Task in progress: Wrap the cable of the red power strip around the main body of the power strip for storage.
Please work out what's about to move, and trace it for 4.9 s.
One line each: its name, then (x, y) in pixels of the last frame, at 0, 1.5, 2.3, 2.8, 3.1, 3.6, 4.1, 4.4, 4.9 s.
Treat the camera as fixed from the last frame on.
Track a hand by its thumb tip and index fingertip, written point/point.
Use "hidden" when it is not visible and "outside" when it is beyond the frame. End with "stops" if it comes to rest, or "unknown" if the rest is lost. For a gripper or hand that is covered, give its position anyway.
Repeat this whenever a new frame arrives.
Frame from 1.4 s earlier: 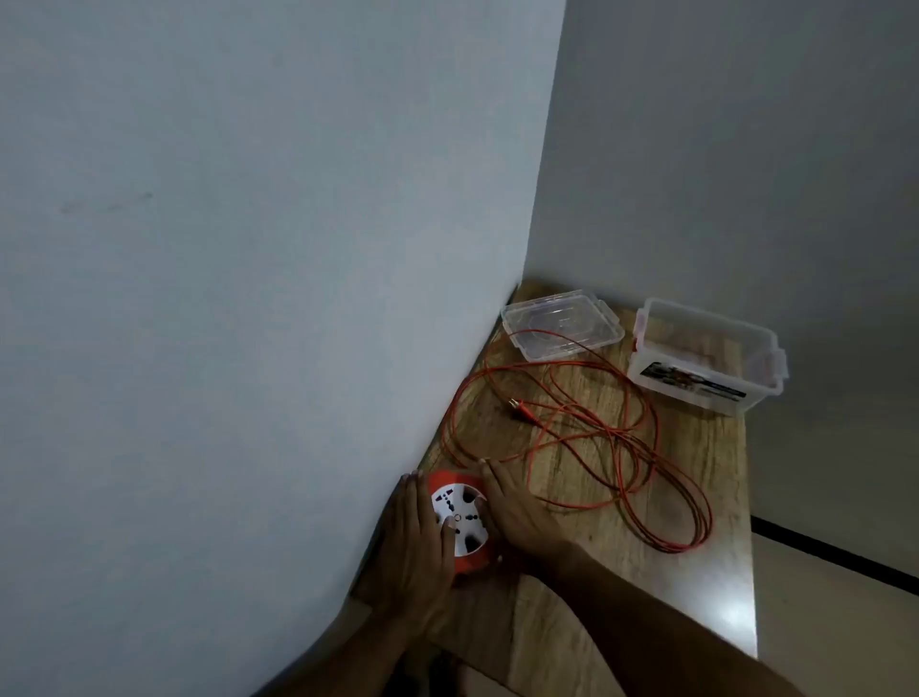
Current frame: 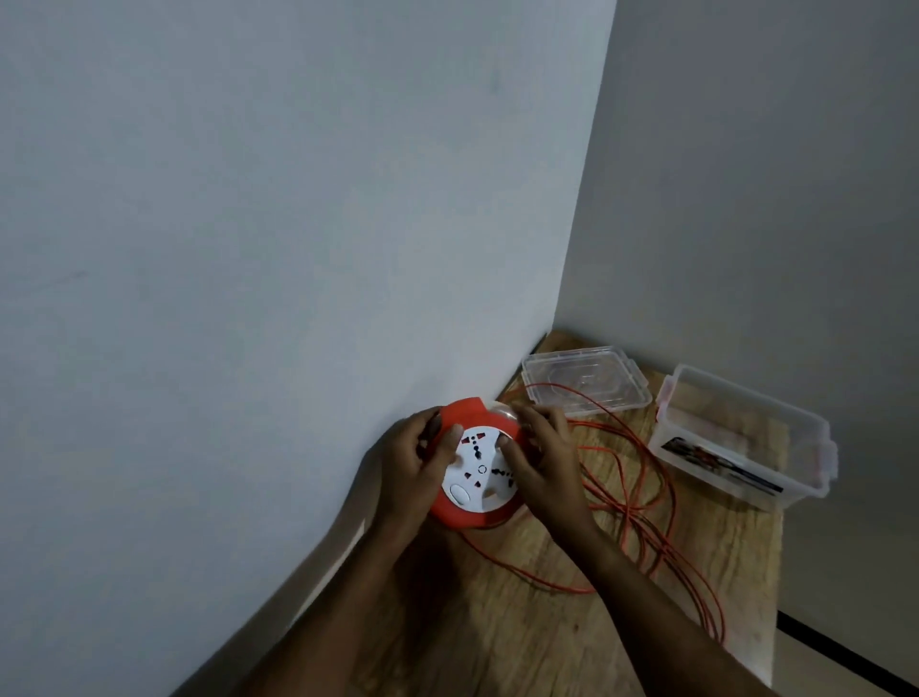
round red and white power strip reel with cable: (480, 466) (479, 411) (481, 412) (490, 419) (484, 418) (495, 407) (499, 403) (514, 394) (526, 417)
left hand: (458, 423)/(449, 413) (471, 355)/(469, 358) (471, 353)/(473, 358) (475, 363)/(481, 370) (471, 361)/(480, 366) (480, 351)/(486, 360) (491, 345)/(495, 349) (526, 341)/(532, 347) (536, 367)/(538, 380)
right hand: (506, 438)/(513, 405) (476, 471)/(475, 395) (484, 471)/(475, 396) (477, 418)/(511, 389) (509, 470)/(473, 411) (478, 432)/(498, 376) (528, 454)/(488, 409) (513, 428)/(513, 385) (501, 419)/(543, 395)

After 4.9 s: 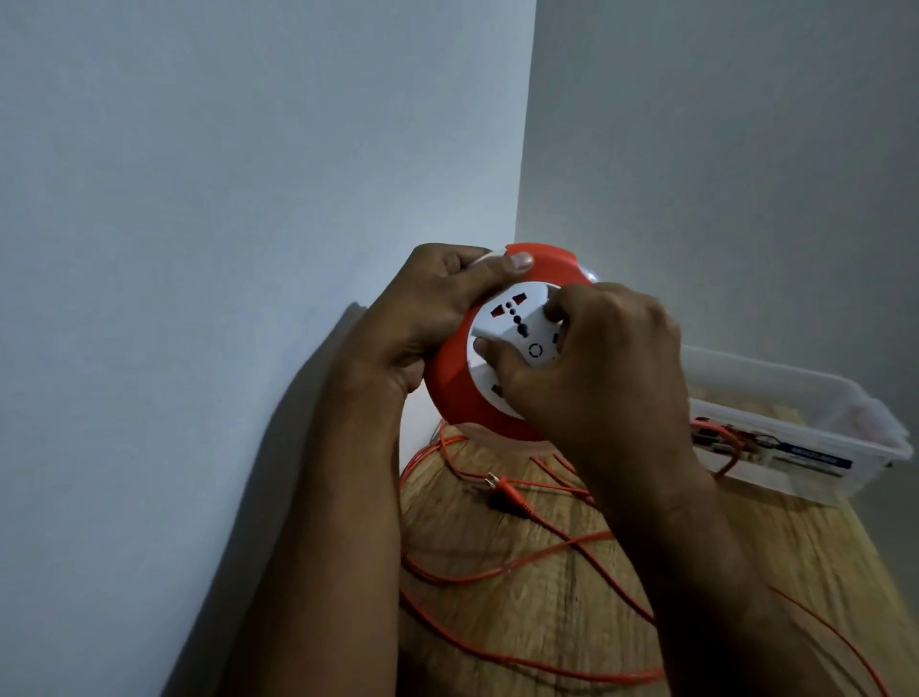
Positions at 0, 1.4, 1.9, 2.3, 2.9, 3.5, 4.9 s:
round red and white power strip reel with cable: (514, 346) (488, 363) (512, 357) (493, 366) (495, 368) (485, 368) (492, 365)
left hand: (522, 257)/(526, 288) (503, 253)/(506, 281) (521, 251)/(522, 288) (505, 248)/(504, 278) (528, 266)/(523, 281) (513, 266)/(508, 283) (521, 262)/(514, 267)
right hand: (476, 342)/(538, 305) (536, 443)/(466, 367) (488, 389)/(529, 319) (541, 429)/(492, 362) (465, 394)/(507, 333) (505, 447)/(462, 376) (478, 418)/(492, 330)

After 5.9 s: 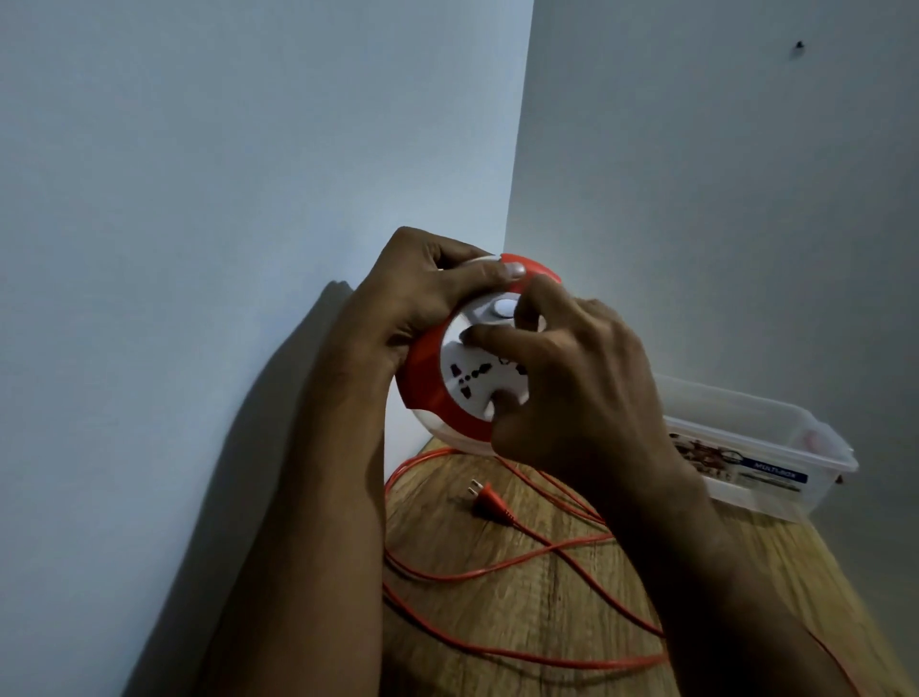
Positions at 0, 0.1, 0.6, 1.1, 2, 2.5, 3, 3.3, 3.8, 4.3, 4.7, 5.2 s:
round red and white power strip reel with cable: (487, 355) (493, 348) (479, 348) (497, 351) (483, 345) (478, 347) (487, 353) (495, 359) (488, 374) (492, 394) (498, 382) (488, 381)
left hand: (520, 264)/(512, 273) (517, 256)/(508, 268) (504, 251)/(500, 270) (523, 257)/(512, 271) (509, 248)/(498, 262) (504, 251)/(495, 273) (514, 257)/(507, 275) (520, 265)/(510, 281) (506, 278)/(500, 303) (510, 313)/(509, 328) (518, 297)/(511, 314) (507, 291)/(497, 326)
right hand: (483, 400)/(484, 329) (461, 368)/(499, 313) (508, 421)/(447, 335) (455, 358)/(503, 310) (469, 387)/(486, 313) (526, 398)/(463, 356) (492, 405)/(473, 332) (468, 383)/(498, 321) (520, 421)/(458, 379) (515, 452)/(475, 396) (478, 394)/(492, 342) (515, 436)/(455, 389)

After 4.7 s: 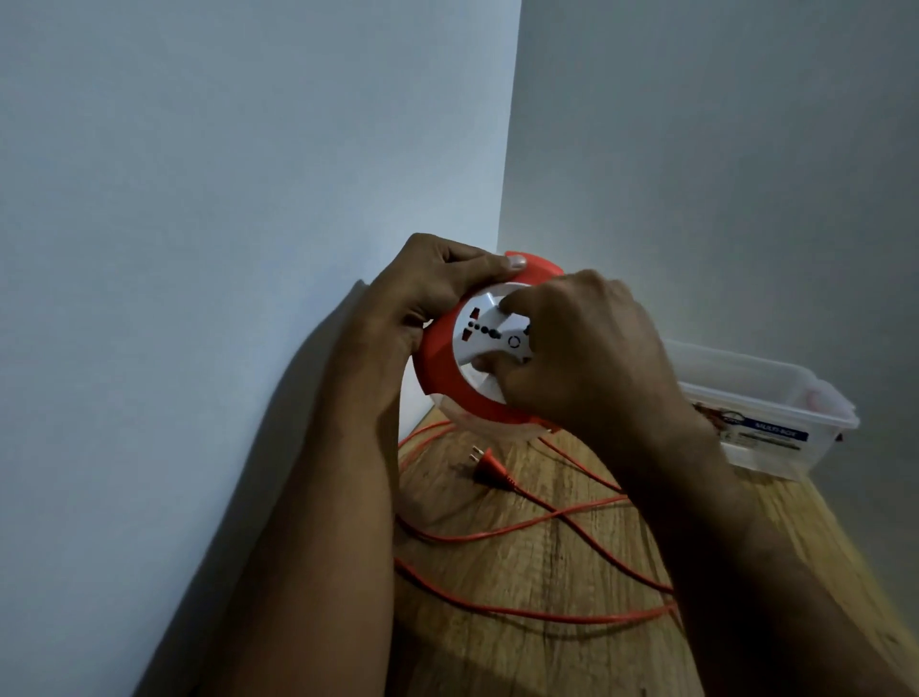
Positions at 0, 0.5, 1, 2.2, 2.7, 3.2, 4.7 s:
round red and white power strip reel with cable: (497, 345) (487, 345) (489, 352) (483, 344) (483, 332) (478, 338) (488, 334)
left hand: (517, 257)/(509, 274) (505, 252)/(495, 288) (515, 264)/(513, 278) (504, 249)/(503, 267) (498, 239)/(495, 262) (501, 244)/(500, 267) (512, 237)/(504, 263)
right hand: (477, 357)/(490, 304) (515, 400)/(453, 353) (515, 403)/(471, 352) (508, 405)/(456, 353) (471, 337)/(492, 296) (495, 401)/(455, 344) (461, 318)/(496, 287)

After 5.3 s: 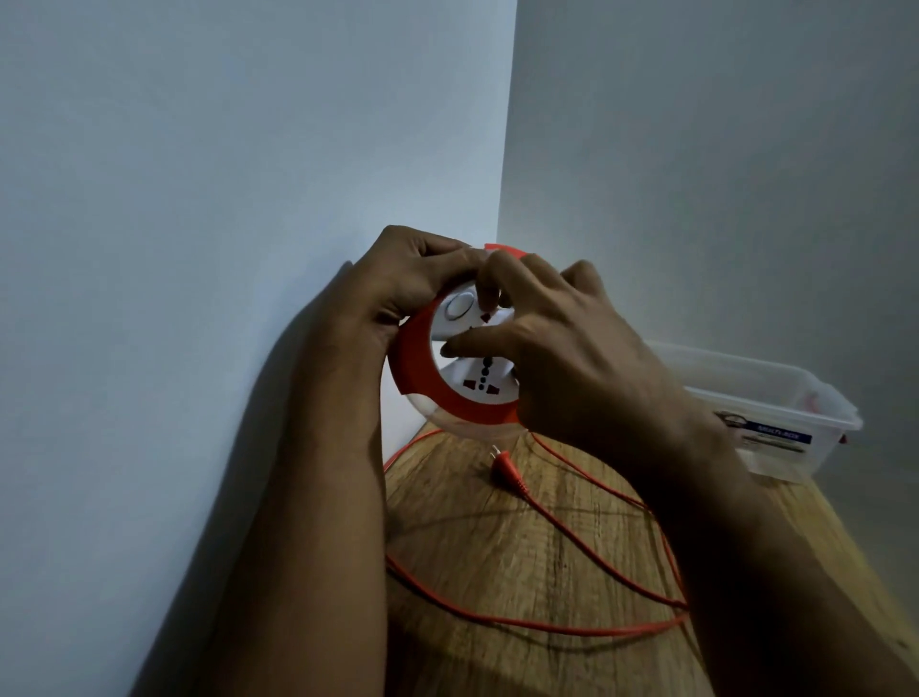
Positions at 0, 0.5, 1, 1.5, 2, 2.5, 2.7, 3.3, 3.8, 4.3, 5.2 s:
left hand: (495, 244)/(497, 266) (512, 250)/(501, 270) (500, 245)/(500, 269) (508, 246)/(499, 269) (496, 239)/(495, 271) (511, 242)/(503, 264) (495, 231)/(489, 255) (490, 234)/(490, 265) (508, 245)/(500, 263) (490, 230)/(487, 264) (480, 255)/(477, 278)
right hand: (492, 403)/(449, 340) (457, 348)/(485, 299) (507, 413)/(452, 349) (445, 341)/(485, 299) (500, 402)/(440, 328) (454, 357)/(483, 300) (471, 317)/(493, 267) (495, 391)/(439, 318) (467, 372)/(476, 303) (507, 397)/(445, 341) (505, 359)/(457, 313)

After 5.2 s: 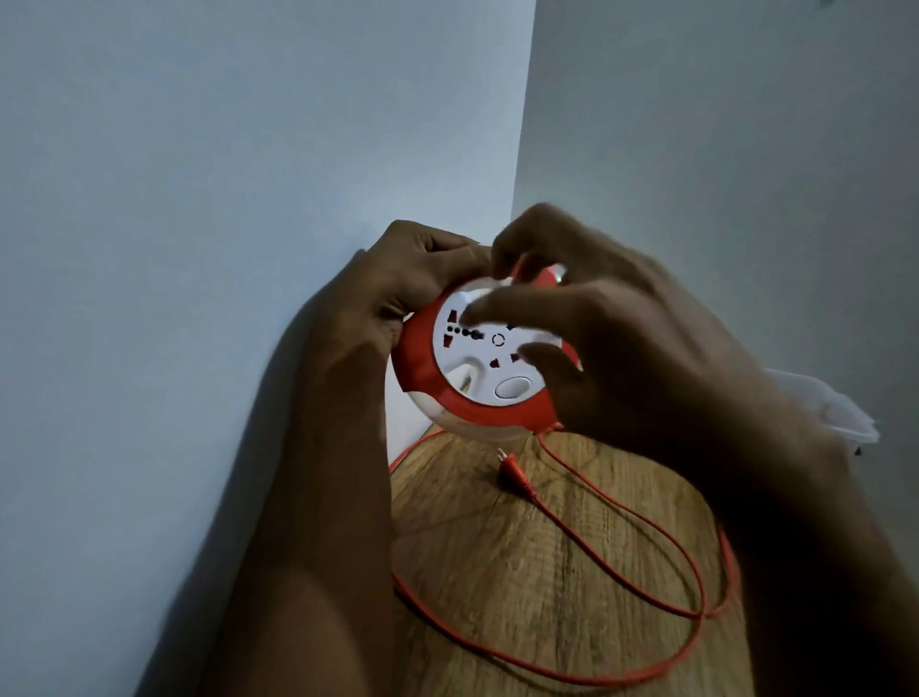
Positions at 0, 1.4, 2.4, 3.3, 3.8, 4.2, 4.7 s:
left hand: (496, 256)/(494, 278) (506, 239)/(500, 277) (505, 237)/(501, 268) (522, 249)/(512, 269) (510, 235)/(503, 263) (521, 251)/(514, 272) (509, 230)/(500, 262)
right hand: (522, 360)/(475, 313) (520, 396)/(449, 336) (525, 403)/(455, 347) (478, 383)/(485, 310) (521, 389)/(460, 340) (500, 413)/(466, 354) (473, 357)/(488, 305)

